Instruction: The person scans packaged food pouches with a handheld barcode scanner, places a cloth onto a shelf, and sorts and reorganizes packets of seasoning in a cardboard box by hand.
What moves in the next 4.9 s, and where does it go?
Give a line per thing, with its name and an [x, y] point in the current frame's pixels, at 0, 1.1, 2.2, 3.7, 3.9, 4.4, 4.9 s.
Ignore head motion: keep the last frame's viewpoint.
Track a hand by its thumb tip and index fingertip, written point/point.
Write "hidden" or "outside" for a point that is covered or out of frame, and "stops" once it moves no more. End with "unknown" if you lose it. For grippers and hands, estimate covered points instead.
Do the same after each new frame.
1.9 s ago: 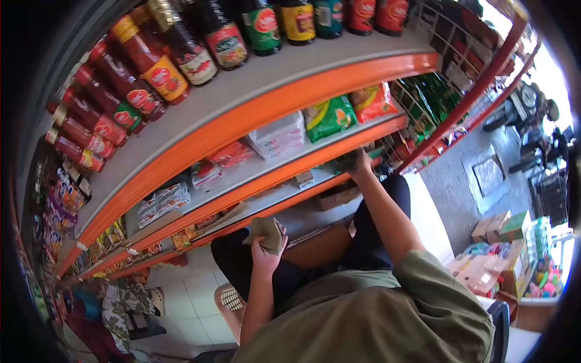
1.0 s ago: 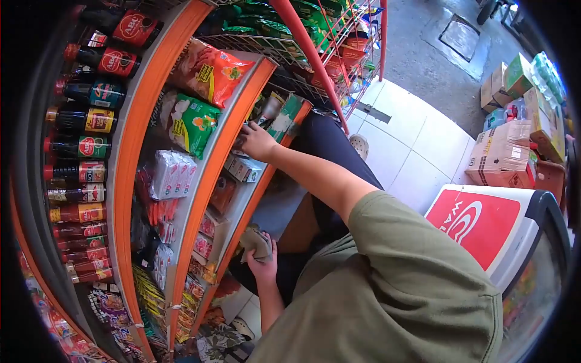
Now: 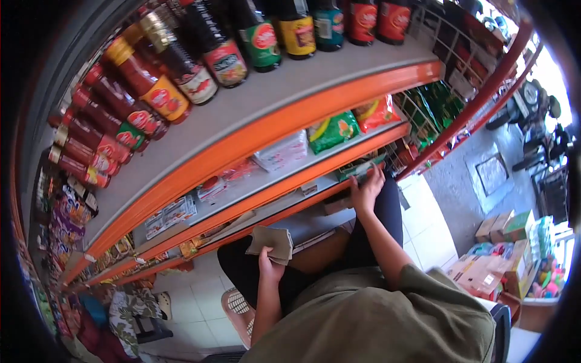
folded grey-beige cloth: [271, 243] [278, 247] [295, 249] [275, 251] [283, 265] [316, 255] [335, 253]
black handheld barcode scanner: hidden hidden hidden [281, 276] [354, 205] [380, 159] [347, 177]
green carton of pouches: [360, 169] [356, 164] [356, 164] [356, 164] [356, 164] [356, 164] [369, 161]
left hand: [270, 248]/[275, 238] [281, 239]/[291, 237] [223, 227]/[230, 229] [267, 251]/[275, 240] [273, 246]/[282, 246] [297, 249]/[296, 242] [330, 241]/[325, 231]
right hand: [355, 177]/[374, 163] [296, 231]/[296, 221] [303, 229]/[299, 235] [303, 279]/[289, 255] [355, 226]/[358, 210] [376, 177]/[383, 163] [362, 189]/[354, 173]

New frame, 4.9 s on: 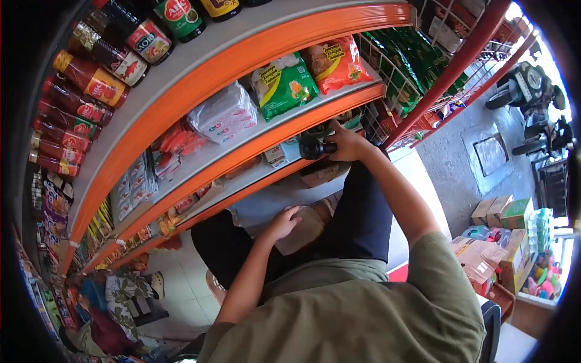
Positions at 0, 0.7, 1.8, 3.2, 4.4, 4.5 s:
black handheld barcode scanner: [316, 147] [404, 183] [401, 176] [336, 179] [289, 209] [297, 194]
green carton of pouches: [343, 129] [345, 142] [339, 141] stops
yellow triangular pouch: hidden [356, 134] [347, 155] [290, 227] [268, 222] [274, 229]
green and white triangular pouch: hidden hidden hidden [323, 206] [262, 198] [271, 201]
white triangular pouch: hidden hidden [335, 167] [277, 240] [249, 227] [253, 231]
left hand: [301, 218]/[297, 206] [343, 142]/[350, 121] [353, 166]/[346, 151] [262, 221]/[294, 197] [254, 227]/[246, 192] [256, 231]/[255, 194]
right hand: [333, 160]/[325, 142] [390, 205]/[392, 192] [389, 193]/[388, 193] [349, 199]/[337, 169] [289, 229]/[285, 224] [295, 220]/[291, 212]

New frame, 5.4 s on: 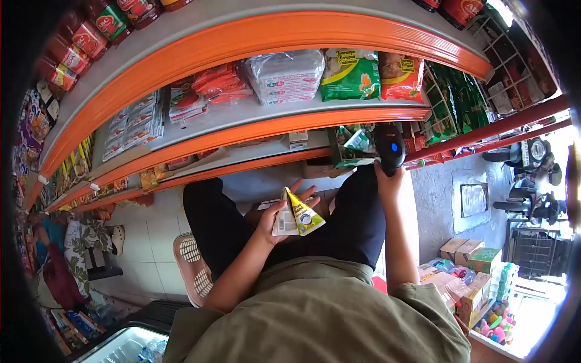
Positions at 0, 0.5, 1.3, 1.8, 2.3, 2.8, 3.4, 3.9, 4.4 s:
black handheld barcode scanner: [389, 148] [310, 189] [316, 179] [320, 181] [300, 210] [298, 210] [315, 191] [381, 164] [339, 180]
yellow triangular pouch: [303, 215] [294, 196] [295, 183] [296, 196] [278, 183] [277, 183] [298, 199] [359, 156] [365, 147]
white triangular pouch: [284, 221] [286, 212] [286, 208] [278, 208] [260, 188] [259, 188] [279, 203] [283, 205] [284, 195]
left hand: [284, 201]/[302, 182] [286, 198]/[292, 189] [293, 203]/[293, 188] [282, 193]/[289, 188] [273, 186]/[267, 184] [273, 185]/[267, 183] [290, 196]/[288, 191] [275, 184]/[287, 187] [277, 183]/[289, 179]
right hand: [376, 162]/[383, 157] [302, 212]/[316, 196] [306, 203]/[318, 189] [309, 203]/[314, 193] [307, 232]/[313, 209] [304, 232]/[309, 211] [302, 219]/[321, 195] [367, 165]/[365, 164] [328, 200]/[332, 190]

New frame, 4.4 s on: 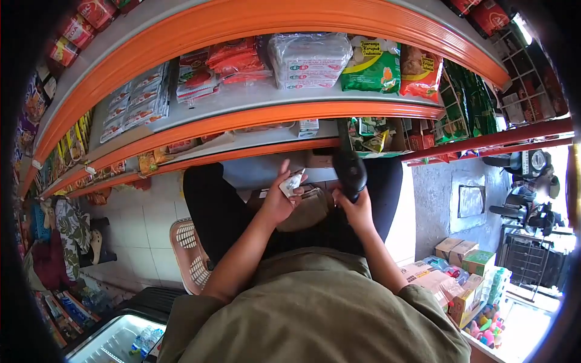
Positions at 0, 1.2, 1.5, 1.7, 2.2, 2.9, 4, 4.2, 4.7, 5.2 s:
black handheld barcode scanner: [350, 172] [373, 183] [428, 189] [428, 195] [417, 186] [418, 184] [412, 175] [405, 172] [398, 166] [392, 166]
green carton of pouches: [375, 137] [375, 137] [375, 137] [375, 137] [375, 137] [378, 137] [372, 138] [368, 135] [359, 125] [359, 125]
white triangular pouch: [291, 184] [342, 174] [406, 130] [401, 144] [401, 139] [395, 134] hidden hidden hidden hidden
cardboard box of pink seasoning packets: hidden hidden hidden hidden hidden hidden hidden hidden [174, 151] [200, 145]
left hand: [285, 171]/[297, 168] [345, 184]/[342, 161] [408, 143]/[403, 123] [404, 147]/[406, 130] [402, 137]/[398, 134] [381, 161]/[396, 153] [389, 123]/[381, 112] [387, 122]/[380, 114] [233, 165]/[226, 158] [197, 142]/[196, 146]
right hand: [337, 192]/[342, 182] [358, 197]/[368, 192] [415, 194]/[416, 196] [417, 198]/[419, 199] [407, 192]/[414, 190] [410, 191]/[411, 189] [404, 184]/[405, 183] [395, 183]/[401, 179] [392, 176]/[396, 172] [385, 179]/[394, 174]

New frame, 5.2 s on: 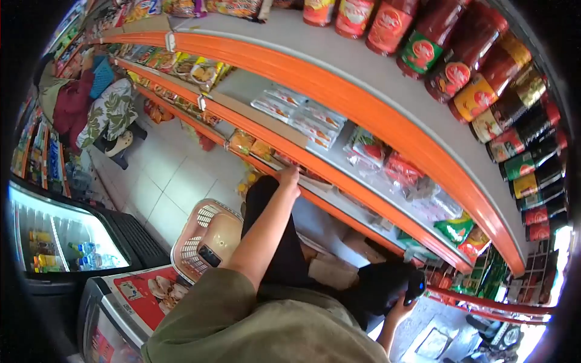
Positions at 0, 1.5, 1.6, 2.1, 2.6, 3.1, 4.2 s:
black handheld barcode scanner: [414, 286] [392, 274] [388, 271] hidden hidden hidden hidden
cardboard box of pink seasoning packets: [300, 172] [293, 199] [294, 199] [295, 201] [290, 198] [291, 200] [328, 259]
left hand: [297, 167]/[291, 167] [274, 225]/[281, 243] [278, 226]/[285, 243] [273, 236]/[282, 243] [253, 212]/[238, 196] [260, 163]/[274, 172] [288, 243]/[293, 229]
right hand: [404, 292]/[411, 291] [382, 287]/[401, 277] [378, 285]/[398, 272] [359, 188]/[368, 181] [325, 213]/[333, 209] [320, 211]/[324, 204] [348, 281]/[344, 268]

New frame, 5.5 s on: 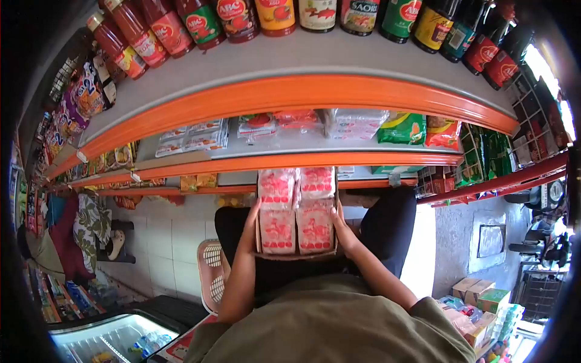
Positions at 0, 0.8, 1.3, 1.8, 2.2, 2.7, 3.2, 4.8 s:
folded grey-beige cloth: hidden hidden [382, 213] [378, 304] [378, 304] [378, 304] [378, 304] [351, 239]
bunch of pink-white seasoning packets: [276, 188] [276, 188] [276, 188] [276, 188] [276, 188] [276, 188] [280, 184] [238, 206]
left hand: [258, 201]/[272, 198] [278, 233]/[249, 206] [261, 210]/[270, 209] [261, 202]/[278, 203] [269, 210]/[287, 210] [264, 205]/[278, 206] [284, 187]/[269, 148] [228, 203]/[235, 195]
right hand: [334, 210]/[336, 200] [333, 236]/[329, 227] [399, 219]/[404, 206] [350, 217]/[352, 218] [346, 205]/[341, 196] [335, 209]/[336, 201] [378, 271]/[387, 272] [370, 234]/[358, 225]

